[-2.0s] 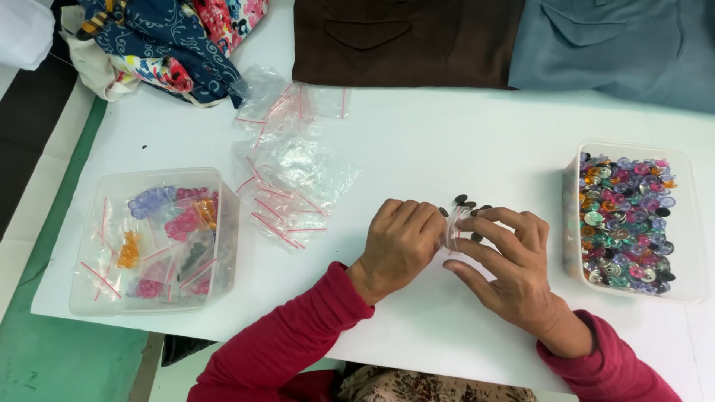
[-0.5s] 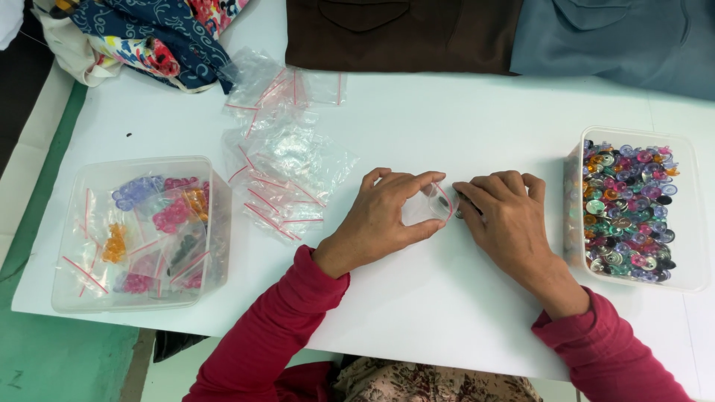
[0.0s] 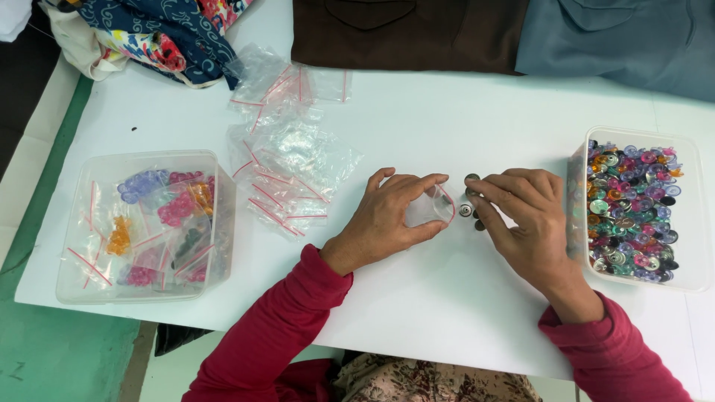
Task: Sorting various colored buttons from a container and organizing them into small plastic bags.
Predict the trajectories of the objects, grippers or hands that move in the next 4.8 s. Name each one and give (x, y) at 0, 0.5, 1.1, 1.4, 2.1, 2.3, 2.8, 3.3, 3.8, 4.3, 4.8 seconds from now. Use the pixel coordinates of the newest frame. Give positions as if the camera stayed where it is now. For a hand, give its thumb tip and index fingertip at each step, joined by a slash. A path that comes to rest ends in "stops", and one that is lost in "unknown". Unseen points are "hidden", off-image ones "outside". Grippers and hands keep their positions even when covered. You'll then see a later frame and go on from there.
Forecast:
small clear zip bag with red seal: (431, 208) (429, 199) (423, 194) (428, 201) (430, 204) (431, 206) (436, 215) (427, 199) (436, 214) stops
dark metallic button: (471, 180) (444, 202) hidden hidden hidden hidden hidden hidden hidden hidden hidden
dark metallic button: hidden hidden hidden hidden (488, 201) (493, 205) (465, 212) hidden hidden hidden hidden
dark metallic button: (479, 226) (479, 226) (479, 226) (479, 226) (479, 226) (479, 226) (480, 222) (481, 219) (472, 210) hidden hidden
left hand: (446, 228)/(445, 178) (446, 218)/(444, 163) (439, 214)/(435, 159) (443, 218)/(444, 172) (445, 217)/(443, 176) (445, 219)/(446, 179) (451, 230)/(452, 187) (439, 212)/(436, 169) (447, 222)/(451, 185) (445, 226)/(447, 177) (446, 226)/(449, 177)
right hand: (475, 196)/(470, 183) (484, 188)/(481, 177) (460, 200)/(461, 195) (477, 199)/(476, 183) (493, 222)/(488, 191) (492, 213)/(488, 198) (474, 216)/(470, 195) (480, 230)/(474, 210) (479, 221)/(476, 205) (467, 214)/(462, 205) (485, 204)/(481, 199)

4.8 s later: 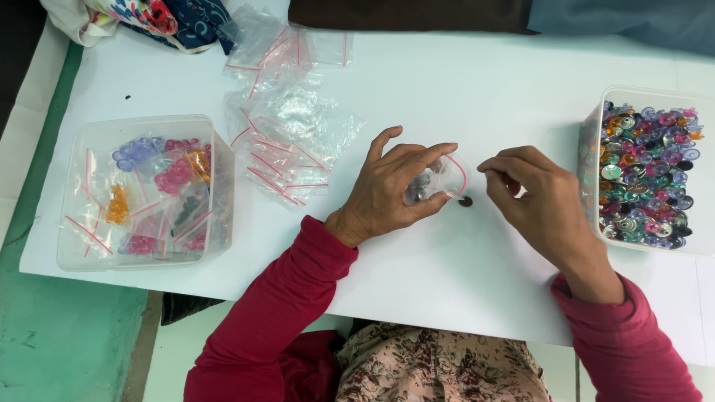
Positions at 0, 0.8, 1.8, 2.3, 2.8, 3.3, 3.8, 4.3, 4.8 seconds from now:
small clear zip bag with red seal: (437, 181) (434, 179) (435, 182) (429, 172) (435, 187) (437, 174) (473, 157) (490, 157) (496, 153)
dark metallic button: (465, 201) (465, 201) (465, 201) (458, 186) hidden hidden hidden hidden hidden
left hand: (449, 196)/(452, 144) (447, 194)/(448, 143) (444, 195)/(449, 147) (440, 189)/(441, 134) (444, 206)/(455, 155) (424, 168)/(452, 151) (473, 174)/(480, 131) (502, 184)/(490, 156) (488, 165)/(469, 165)
right hand: (489, 173)/(486, 167) (432, 213)/(435, 204) (484, 173)/(475, 157) (468, 193)/(461, 184) (491, 170)/(483, 159) (441, 199)/(435, 173) (495, 150)/(481, 134) (498, 160)/(491, 161) (494, 168)/(492, 165)

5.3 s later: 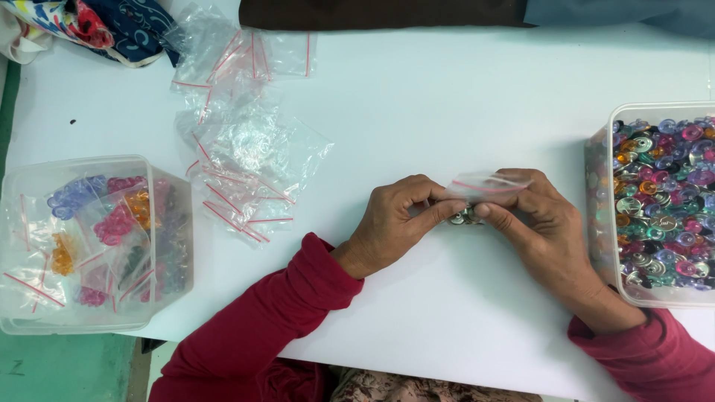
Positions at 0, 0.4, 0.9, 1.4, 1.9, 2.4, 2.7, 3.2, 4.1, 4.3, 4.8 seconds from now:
small clear zip bag with red seal: (478, 198) (473, 204) (474, 207) (476, 209) (476, 205) (477, 204) (465, 219) (462, 230) (459, 224) (451, 227) (380, 249)
left hand: (458, 209)/(459, 206) (460, 212)/(456, 212) (461, 211)/(461, 207) (463, 214)/(457, 214) (461, 211)/(458, 213) (462, 208)/(462, 201) (461, 209)/(464, 192) (469, 219)/(466, 213) (456, 206)/(455, 202) (444, 200)/(446, 192) (324, 248)/(321, 251)
right hand: (483, 212)/(479, 199) (479, 222)/(479, 205) (467, 232)/(462, 216) (480, 220)/(477, 201) (463, 232)/(458, 215) (463, 225)/(466, 222) (460, 230)/(463, 219) (490, 215)/(491, 209) (455, 235)/(457, 233) (449, 234)/(456, 236) (409, 241)/(396, 219)

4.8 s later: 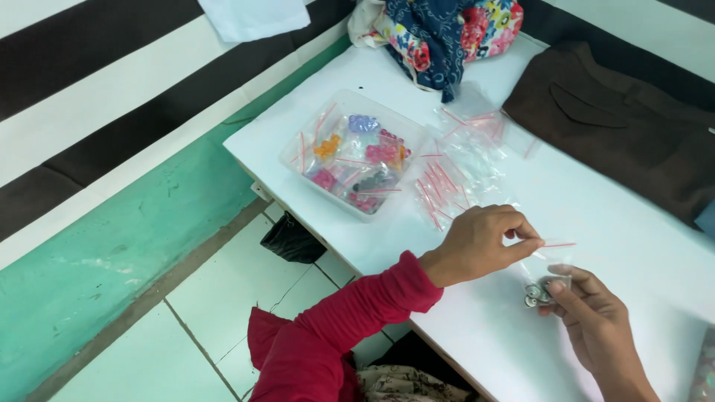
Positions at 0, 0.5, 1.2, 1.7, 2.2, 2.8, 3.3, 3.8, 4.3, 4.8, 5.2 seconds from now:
small clear zip bag with red seal: (547, 274) (367, 173) (361, 177) (359, 172) stops
translucent pink button: hidden hidden hidden hidden hidden hidden hidden hidden hidden (622, 343) (643, 334)
left hand: (538, 242)/(526, 244) (334, 165)/(330, 163) (350, 182)/(349, 165) (509, 269)/(520, 254) outside outside outside (714, 358)/outside outside (607, 329)/(610, 321) (698, 344)/outside
right hand: (556, 287)/(549, 269) (384, 190)/(384, 166) (370, 190)/(374, 181) (544, 283)/(544, 267) outside outside outside outside outside (650, 351)/(658, 347) outside

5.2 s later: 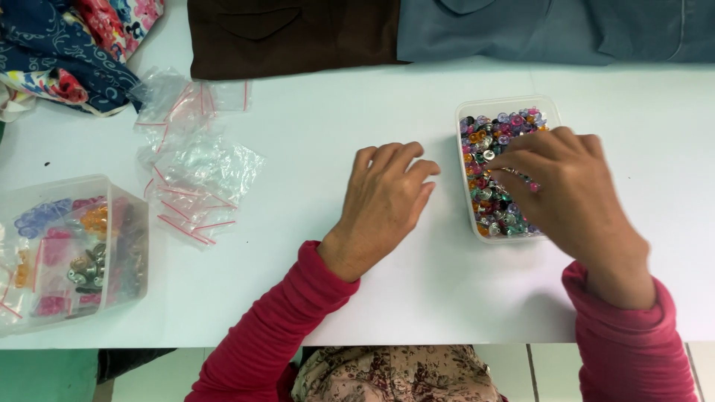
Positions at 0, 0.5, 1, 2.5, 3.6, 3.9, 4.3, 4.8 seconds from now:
translucent pink button: (384, 201) (373, 188) stops
translucent pink button: (423, 188) (431, 163) stops
left hand: (426, 184)/(434, 170) (499, 196)/(504, 209) (505, 189)/(500, 185) (522, 212)/(511, 202) (395, 177)/(391, 161) (473, 169)/(477, 161) (484, 174)/(492, 169) (466, 171)/(476, 177)
right hand: (504, 176)/(492, 167) (535, 204)/(547, 215) (544, 177)/(542, 173) (545, 190)/(530, 182) (453, 175)/(453, 164) (532, 165)/(529, 150) (530, 177)/(517, 164) (516, 168)/(519, 163)

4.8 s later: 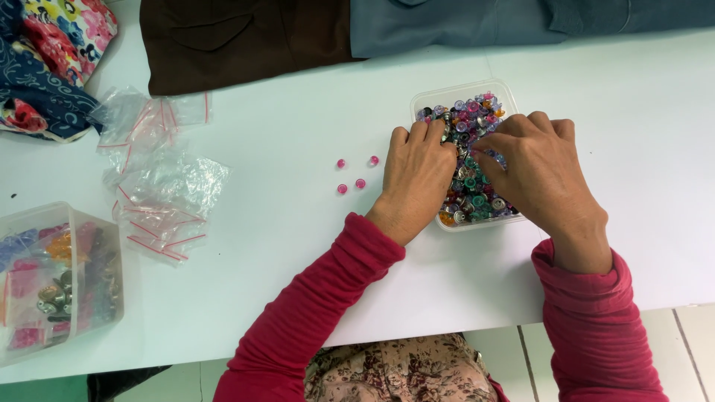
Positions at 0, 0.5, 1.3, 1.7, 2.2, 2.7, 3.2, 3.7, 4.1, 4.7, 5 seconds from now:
translucent pink button: hidden hidden (420, 168) (373, 201) hidden hidden hidden hidden hidden (350, 196) (350, 196)
translucent pink button: hidden hidden hidden hidden hidden hidden (426, 175) (351, 198) (343, 206) (330, 218) (330, 218)
translucent pink button: hidden hidden hidden hidden hidden hidden (454, 171) (373, 196) (366, 190) (356, 181) (356, 181)
left hand: (430, 163)/(440, 168) (424, 169)/(434, 167) (413, 172)/(406, 172) (353, 202)/(352, 194) (414, 172)/(422, 165) (419, 155)/(430, 165) (429, 176)/(419, 171) (357, 201)/(352, 192) (272, 215)/(264, 204) (194, 240)/(197, 231) (184, 239)/(185, 229)
right hand: (477, 156)/(480, 151) (469, 162)/(469, 155) (423, 174)/(425, 161) (382, 204)/(382, 194) (495, 182)/(490, 179) (491, 183)/(492, 194) (457, 176)/(461, 169) (381, 199)/(383, 191) (320, 203)/(319, 190) (238, 199)/(241, 201) (234, 201)/(231, 194)

